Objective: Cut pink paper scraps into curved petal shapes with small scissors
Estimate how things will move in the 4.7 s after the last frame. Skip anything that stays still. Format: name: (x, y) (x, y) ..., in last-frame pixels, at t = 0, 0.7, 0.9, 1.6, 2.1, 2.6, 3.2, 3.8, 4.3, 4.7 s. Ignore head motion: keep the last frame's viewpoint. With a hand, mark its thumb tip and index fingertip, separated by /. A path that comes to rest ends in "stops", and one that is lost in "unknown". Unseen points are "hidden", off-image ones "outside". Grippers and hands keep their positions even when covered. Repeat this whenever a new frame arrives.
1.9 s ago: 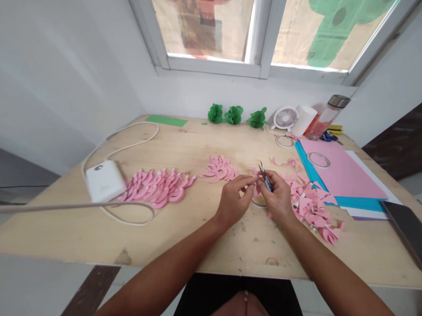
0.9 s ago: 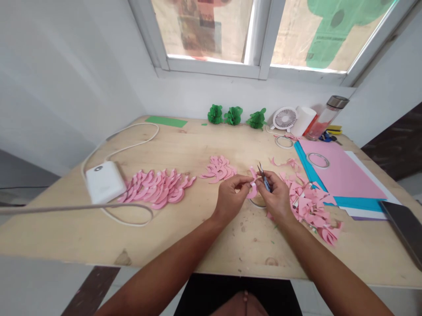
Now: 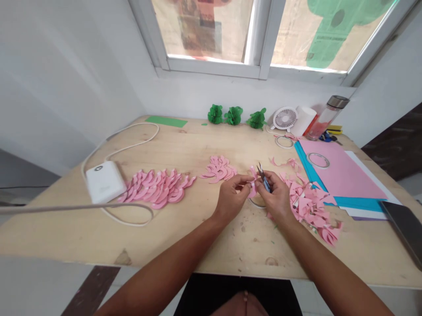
left hand: (251, 186)/(256, 181) (248, 184)/(254, 179) (250, 184)/(254, 179) (251, 184)/(253, 180) (250, 183)/(251, 185) (250, 184)/(250, 187) (251, 185)/(250, 188) stops
right hand: (256, 182)/(257, 175) (256, 182)/(255, 175) (254, 184)/(253, 178) (254, 184)/(252, 179) (252, 185)/(250, 181) (253, 186)/(251, 182) (257, 182)/(256, 180) (256, 184)/(254, 184) stops

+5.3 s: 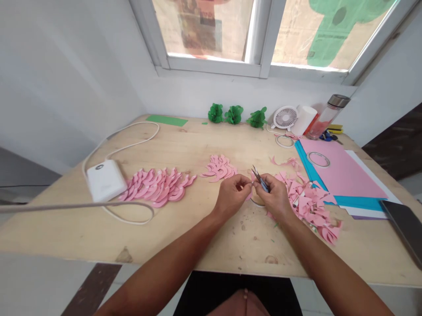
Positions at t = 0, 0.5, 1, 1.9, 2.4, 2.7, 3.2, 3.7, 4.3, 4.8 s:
small blue-handled scissors: (261, 181) (261, 181) (262, 181) (262, 180) (262, 179) (262, 179) (262, 179) (269, 176) (269, 176) (265, 178)
curved pink paper piece: (253, 183) (252, 183) (250, 182) (250, 179) (250, 179) (250, 179) (251, 179) (255, 175) stops
left hand: (251, 186)/(252, 189) (251, 185)/(254, 185) (247, 183)/(252, 181) (248, 183)/(246, 166) (247, 183)/(247, 166) (246, 183)/(247, 166) (248, 183)/(248, 167) (251, 183)/(250, 182) stops
right hand: (254, 184)/(255, 186) (256, 185)/(255, 186) (255, 185)/(255, 186) (253, 183)/(254, 186) (254, 183)/(254, 184) (254, 182)/(256, 183) (254, 182)/(255, 184) (260, 179)/(261, 180) (260, 180)/(261, 179) (256, 182)/(257, 182)

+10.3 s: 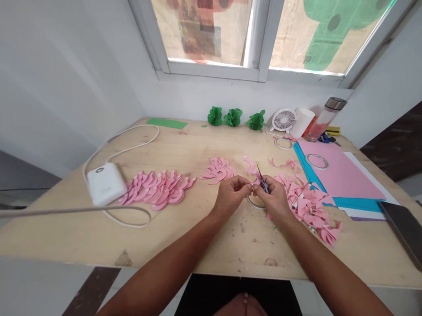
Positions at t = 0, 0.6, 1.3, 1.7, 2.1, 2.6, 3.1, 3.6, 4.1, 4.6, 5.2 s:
curved pink paper piece: (253, 175) (249, 175) (245, 179) (244, 178) (244, 178) (242, 178) (241, 181) (245, 183) stops
left hand: (253, 187)/(252, 189) (250, 182)/(245, 172) (249, 178)/(244, 172) (249, 179)/(245, 171) (247, 178)/(246, 170) (245, 179)/(245, 173) (243, 180)/(246, 179) (246, 179)/(247, 178) (247, 178)/(245, 171) (247, 178)/(245, 169) (245, 176)/(244, 178)

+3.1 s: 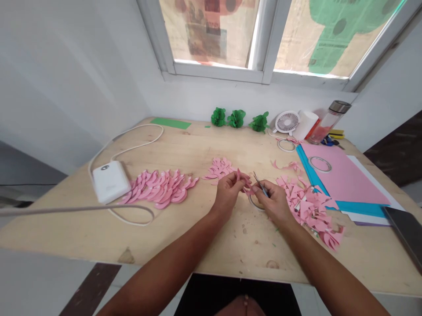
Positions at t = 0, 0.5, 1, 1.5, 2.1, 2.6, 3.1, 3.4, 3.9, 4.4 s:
left hand: (247, 181)/(249, 180) (249, 180)/(250, 179) (251, 179)/(249, 172) (251, 179)/(248, 170) (249, 178)/(247, 179) stops

